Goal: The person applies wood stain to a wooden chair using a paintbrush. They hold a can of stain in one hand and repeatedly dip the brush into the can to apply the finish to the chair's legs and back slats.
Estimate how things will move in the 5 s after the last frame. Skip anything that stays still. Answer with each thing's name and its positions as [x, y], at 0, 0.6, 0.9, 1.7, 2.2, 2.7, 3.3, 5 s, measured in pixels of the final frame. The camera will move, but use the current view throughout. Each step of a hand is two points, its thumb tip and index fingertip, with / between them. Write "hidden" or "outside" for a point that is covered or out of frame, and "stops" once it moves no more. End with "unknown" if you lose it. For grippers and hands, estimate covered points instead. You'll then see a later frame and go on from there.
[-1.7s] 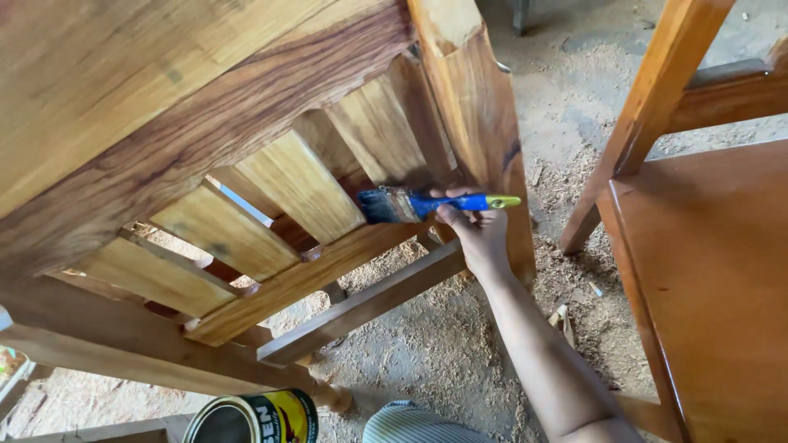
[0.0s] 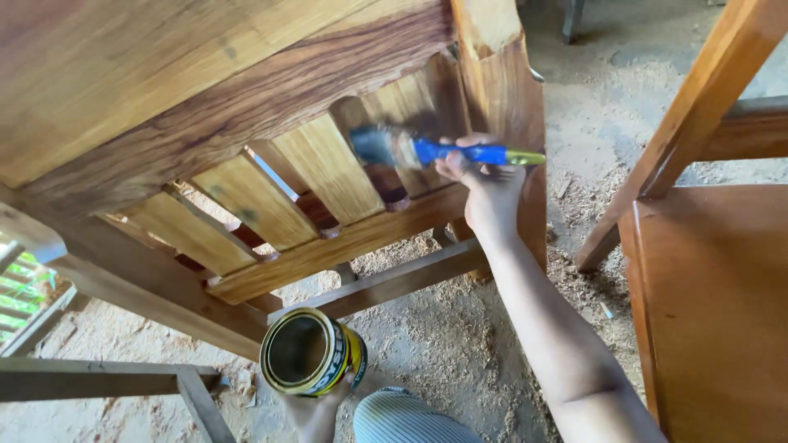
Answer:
blue and yellow paintbrush: [441, 151] [437, 160] [437, 162] [368, 181] [345, 166] [367, 176] [385, 207] [518, 89]
open can of wood stain: [311, 353] [323, 332] [313, 337] [273, 344] [261, 343] [255, 345] [260, 345] hidden
left hand: [352, 429]/[301, 395] [361, 355]/[298, 329] [350, 361]/[288, 335] [310, 364]/[238, 345] [302, 361]/[234, 343] stops
right hand: [446, 156]/[452, 144] [444, 162]/[450, 151] [445, 166]/[449, 156] [362, 184]/[357, 187] [324, 191]/[334, 187] [351, 199]/[348, 198] [371, 205]/[361, 203] [533, 84]/[530, 83]

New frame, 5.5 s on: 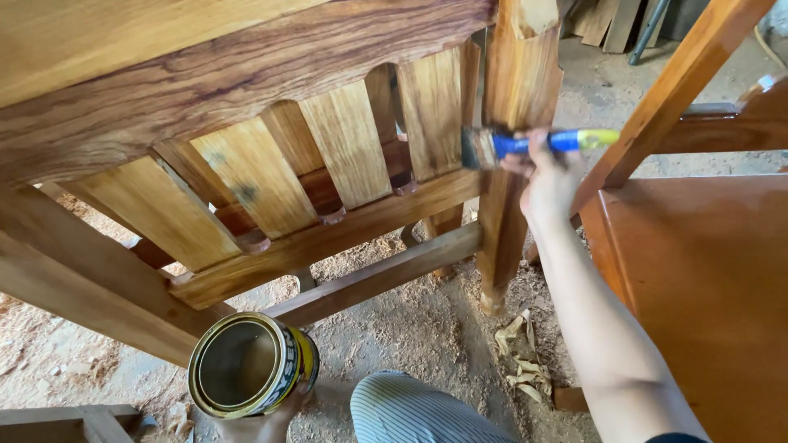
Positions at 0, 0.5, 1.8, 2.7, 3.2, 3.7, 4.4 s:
blue and yellow paintbrush: [532, 144] [536, 167] [294, 188] [325, 223] [326, 216] [302, 228] [78, 280]
open can of wood stain: hidden hidden [194, 374] [203, 376] [195, 375] [191, 381] [91, 413]
right hand: [543, 132]/[538, 135] [546, 149]/[543, 152] [319, 189]/[311, 175] [344, 219]/[340, 211] [346, 212]/[341, 205] [308, 223]/[308, 219] [96, 301]/[66, 296]

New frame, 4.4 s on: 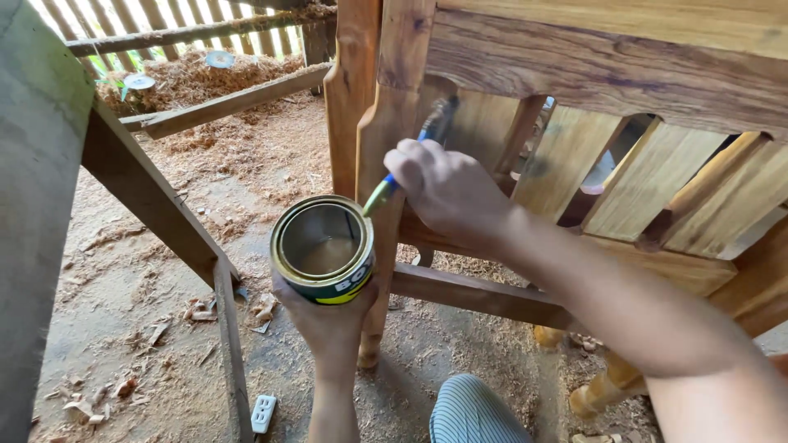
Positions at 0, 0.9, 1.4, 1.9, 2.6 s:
blue and yellow paintbrush: [412, 151] [389, 195] [396, 171] [457, 191] [621, 366]
open can of wood stain: [323, 250] [305, 254] [303, 255] [316, 257] [329, 274]
left hand: [380, 280]/[279, 253] [364, 280]/[273, 257] [365, 279]/[275, 258] [373, 287]/[282, 261] [377, 300]/[295, 268]
right hand: [404, 173]/[402, 157] [390, 194]/[392, 182] [391, 179]/[401, 160] [448, 185]/[458, 185] [618, 371]/[613, 359]

